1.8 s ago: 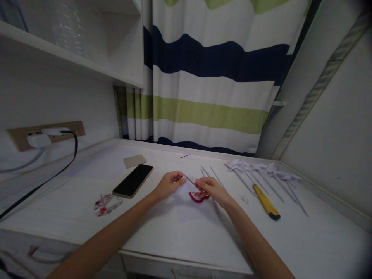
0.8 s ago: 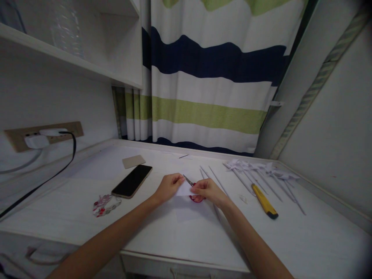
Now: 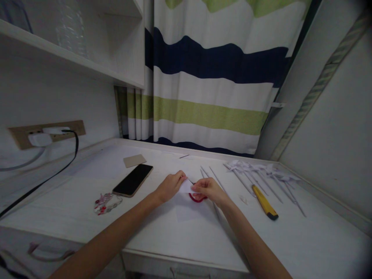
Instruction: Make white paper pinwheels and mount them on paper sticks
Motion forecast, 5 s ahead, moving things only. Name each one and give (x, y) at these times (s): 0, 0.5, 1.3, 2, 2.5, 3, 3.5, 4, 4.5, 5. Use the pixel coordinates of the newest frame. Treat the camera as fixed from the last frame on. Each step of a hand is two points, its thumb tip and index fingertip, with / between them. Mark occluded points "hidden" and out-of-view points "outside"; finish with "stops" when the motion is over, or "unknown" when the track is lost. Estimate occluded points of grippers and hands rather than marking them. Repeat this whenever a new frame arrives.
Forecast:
white paper square: (186, 188) (189, 195) (187, 190) (173, 180) (175, 177) (172, 172) stops
red-handled scissors: (196, 193) (196, 193) (196, 193) (192, 187) (193, 181) (196, 181) (192, 184) (187, 188) stops
left hand: (186, 178)/(187, 183) (189, 184)/(187, 192) (187, 180)/(182, 187) (174, 169)/(176, 170) (176, 174)/(177, 174) (179, 171)/(177, 178) (176, 169)/(180, 175) (174, 168)/(179, 175) (174, 168)/(177, 179) (175, 169)/(176, 181)
right hand: (192, 187)/(191, 191) (190, 187)/(190, 193) (191, 184)/(193, 190) (193, 191)/(199, 191) (196, 185)/(198, 182) (192, 179)/(190, 181) (189, 182)/(186, 185) (184, 186)/(181, 192) stops

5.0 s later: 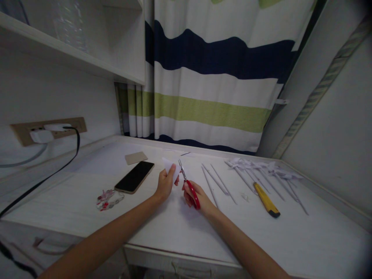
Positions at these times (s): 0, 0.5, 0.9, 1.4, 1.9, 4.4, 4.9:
white paper square: (171, 167) (172, 167) (172, 167) (173, 167) (178, 173) hidden (187, 176)
left hand: (176, 166)/(178, 178) (176, 166)/(178, 178) (176, 166)/(178, 179) (177, 166)/(180, 177) (181, 169)/(186, 169) unknown
right hand: (184, 183)/(181, 190) (184, 183)/(180, 190) (184, 183)/(181, 191) (185, 182)/(181, 190) (192, 177)/(189, 185) unknown

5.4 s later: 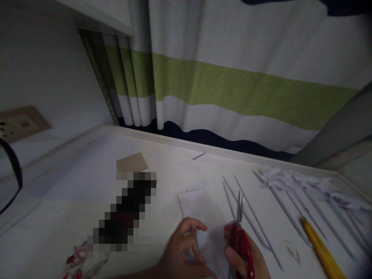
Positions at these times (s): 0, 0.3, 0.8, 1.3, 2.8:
white paper square: (213, 250) (212, 248) (211, 242) (206, 240) (206, 265)
red-handled scissors: (240, 235) (241, 235) (240, 238) (239, 238) (237, 248)
left hand: outside/(200, 267) (211, 254)/(195, 250) (198, 222)/(200, 217) (191, 216)/(191, 214) (209, 255)/(208, 249)
right hand: (226, 246)/(226, 232) (225, 246)/(226, 226) (224, 248)/(227, 227) (227, 250)/(228, 227) (227, 258)/(227, 237)

